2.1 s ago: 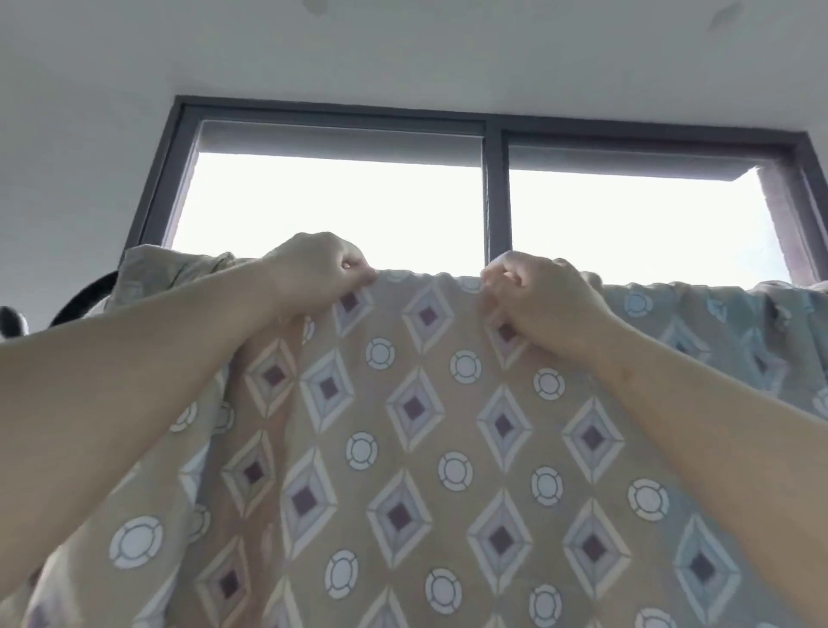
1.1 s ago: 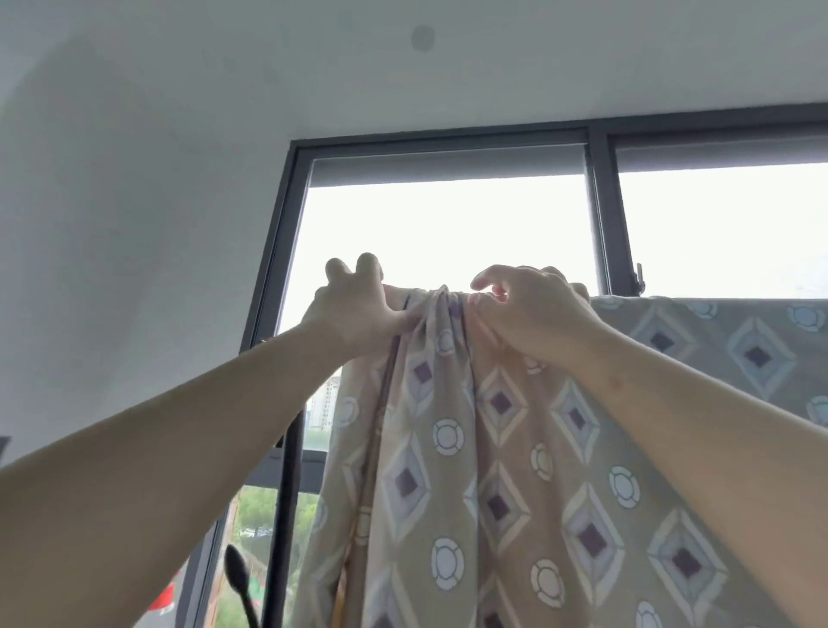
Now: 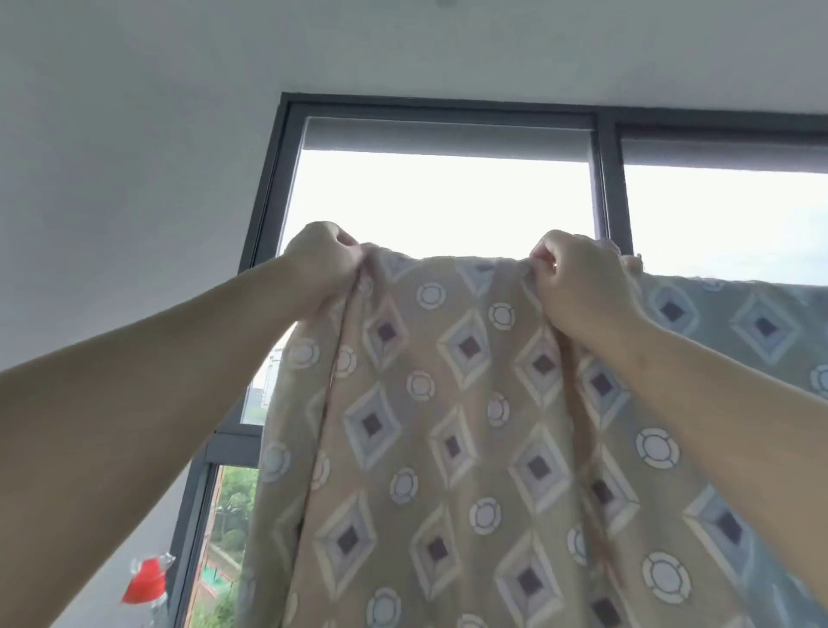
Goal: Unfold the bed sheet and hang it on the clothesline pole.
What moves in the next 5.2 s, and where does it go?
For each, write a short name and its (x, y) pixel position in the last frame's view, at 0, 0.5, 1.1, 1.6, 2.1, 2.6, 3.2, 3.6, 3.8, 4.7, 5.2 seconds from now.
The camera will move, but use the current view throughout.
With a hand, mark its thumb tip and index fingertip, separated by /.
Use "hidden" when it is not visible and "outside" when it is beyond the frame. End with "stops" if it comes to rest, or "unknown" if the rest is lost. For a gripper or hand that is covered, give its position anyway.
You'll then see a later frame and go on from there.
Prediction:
beige diamond-patterned bed sheet: (505, 447) (504, 436) (449, 457) (387, 459) (355, 467) (342, 469) (317, 471) (308, 465) (313, 468) (380, 475) (433, 466)
left hand: (368, 240)/(358, 242) (335, 277)/(339, 288) (303, 294)/(311, 307) unknown
right hand: (540, 247)/(532, 263) (515, 244)/(500, 255) (472, 243)/(467, 251) (410, 240)/(411, 254) (299, 268)/(312, 281) (296, 316)/(321, 330) (297, 288)/(320, 312) (302, 286)/(321, 311) (311, 279)/(329, 301) (368, 274)/(357, 277) (453, 261)/(444, 272)

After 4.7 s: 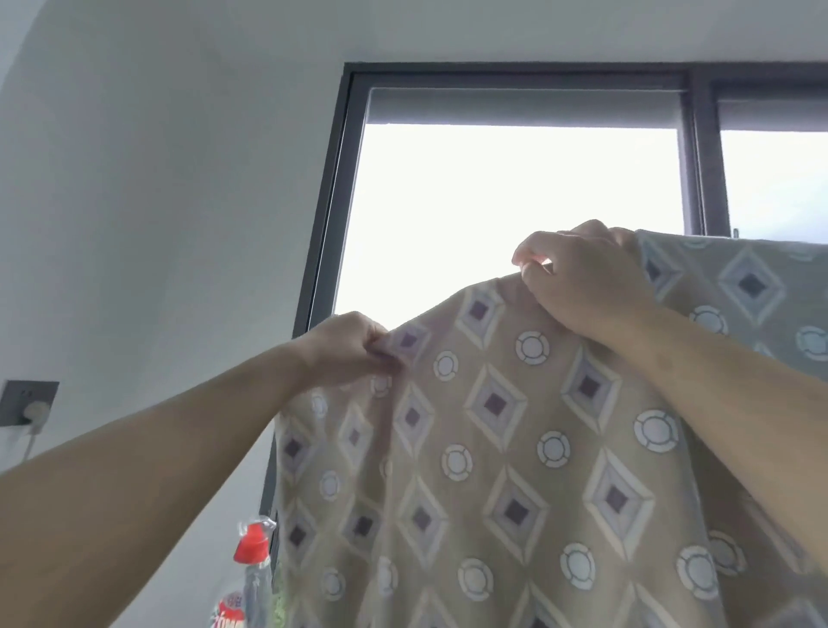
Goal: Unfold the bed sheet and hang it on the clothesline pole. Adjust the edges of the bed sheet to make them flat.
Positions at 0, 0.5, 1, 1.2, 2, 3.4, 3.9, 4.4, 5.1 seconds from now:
beige diamond-patterned bed sheet: (556, 460) (608, 452) (623, 458) (656, 481) outside stops
left hand: (413, 361)/(387, 371) (500, 286)/(481, 321) (517, 243)/(507, 267) (522, 261)/(527, 281) outside unknown
right hand: (536, 248)/(512, 252) (624, 234)/(600, 247) (636, 206)/(614, 221) (647, 220)/(622, 227) outside/(815, 620) unknown

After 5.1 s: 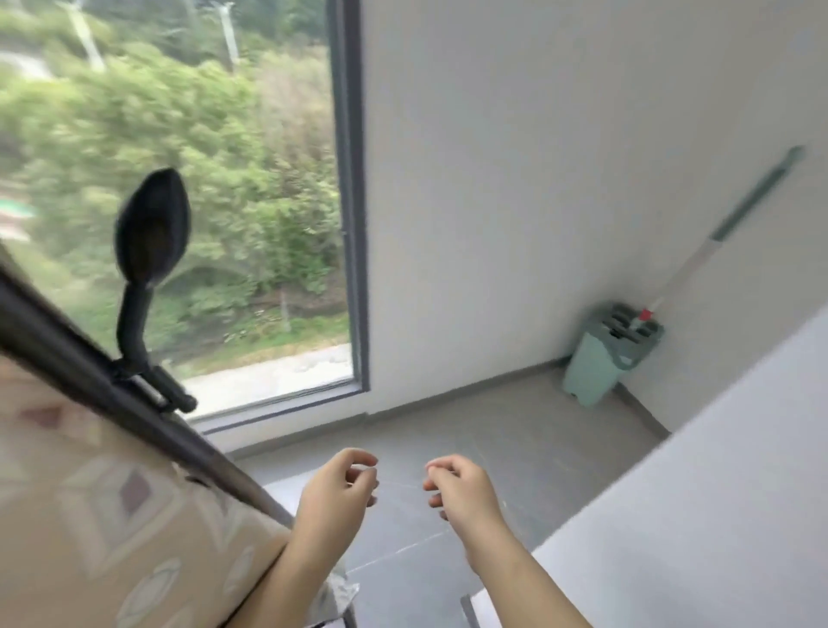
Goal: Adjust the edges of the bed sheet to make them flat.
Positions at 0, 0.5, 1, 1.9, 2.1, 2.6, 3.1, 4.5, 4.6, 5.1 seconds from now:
beige diamond-patterned bed sheet: (110, 531) (110, 531) (110, 531) (110, 531) (110, 531) hidden outside outside outside outside
left hand: (368, 469)/(379, 466) (281, 512)/(284, 533) (216, 514)/(219, 501) outside outside outside (252, 539)/(266, 550) outside outside unknown
right hand: (434, 471)/(423, 474) (239, 458)/(234, 466) (194, 502)/(193, 507) (127, 479)/(108, 503) (123, 540)/(56, 566) outside (93, 377)/(124, 360) (7, 184)/outside outside unknown

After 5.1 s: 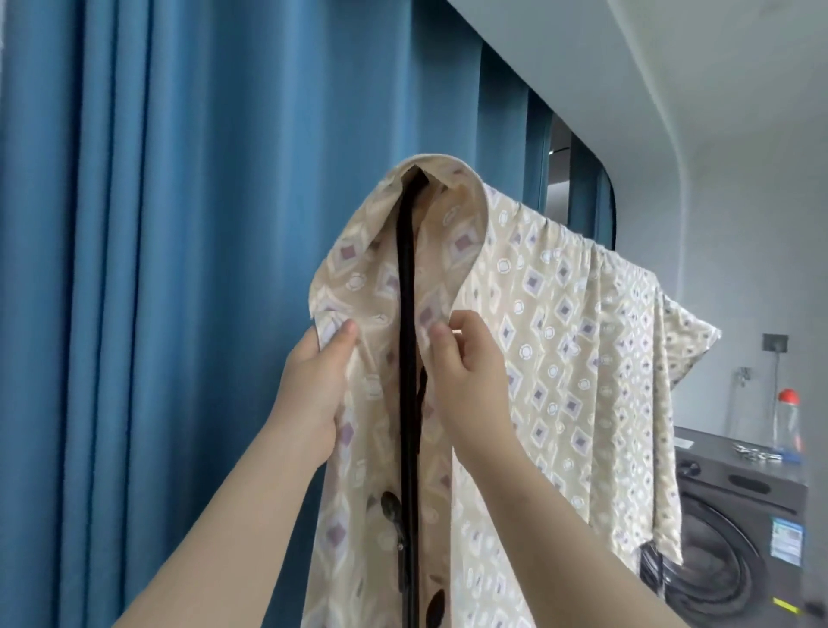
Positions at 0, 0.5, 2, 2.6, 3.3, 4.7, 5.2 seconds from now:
beige diamond-patterned bed sheet: (530, 375) (528, 379) (480, 463) (497, 520) (501, 513) (407, 542) (407, 542)
left hand: (349, 313)/(360, 305) (321, 297)/(333, 300) outside outside outside outside outside
right hand: (436, 321)/(439, 346) (400, 332)/(405, 338) outside outside outside outside outside

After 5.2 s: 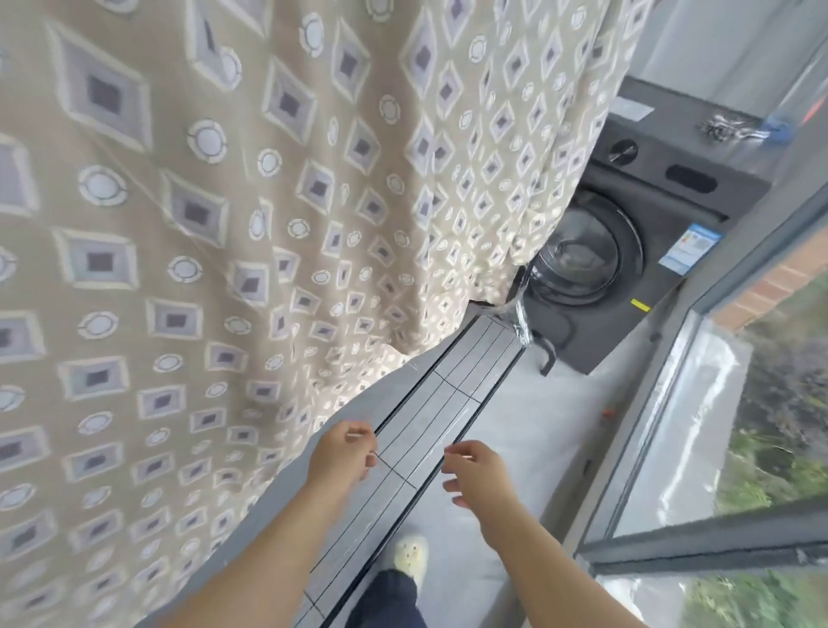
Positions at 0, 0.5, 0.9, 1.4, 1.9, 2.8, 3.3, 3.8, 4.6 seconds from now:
beige diamond-patterned bed sheet: (259, 233) (296, 191) (284, 197) (254, 238) (307, 219) (420, 116) (417, 123) (476, 98) (515, 76)
left hand: (368, 440)/(375, 433) (329, 358)/(294, 366) (270, 345)/(275, 362) (273, 428)/(279, 451) (378, 380)/(368, 380) (496, 211)/(468, 200) (485, 227)/(459, 223) (561, 167)/(526, 164) (556, 128)/(555, 130)
right hand: (453, 462)/(442, 455) (411, 304)/(427, 291) (411, 240)/(417, 243) (429, 311)/(443, 319) (452, 323)/(446, 309) (506, 149)/(519, 160) (500, 208)/(521, 211) (569, 146)/(583, 136) (601, 113)/(611, 118)

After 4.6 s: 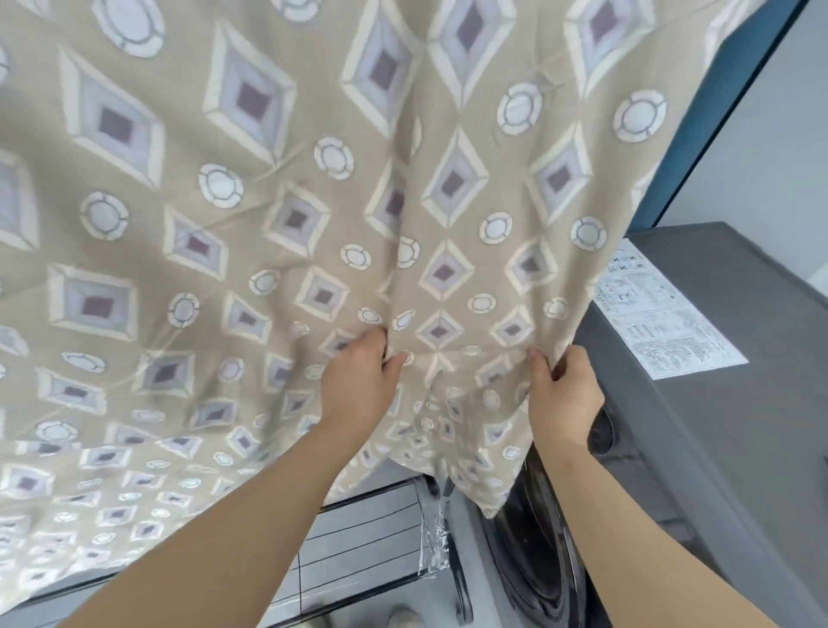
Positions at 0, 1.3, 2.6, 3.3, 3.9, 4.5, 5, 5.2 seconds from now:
beige diamond-patterned bed sheet: (310, 246) (297, 171) outside outside outside outside outside outside
left hand: (401, 347)/(381, 354) (458, 340)/(441, 356) unknown
right hand: (534, 348)/(543, 371) (533, 339)/(552, 328) unknown

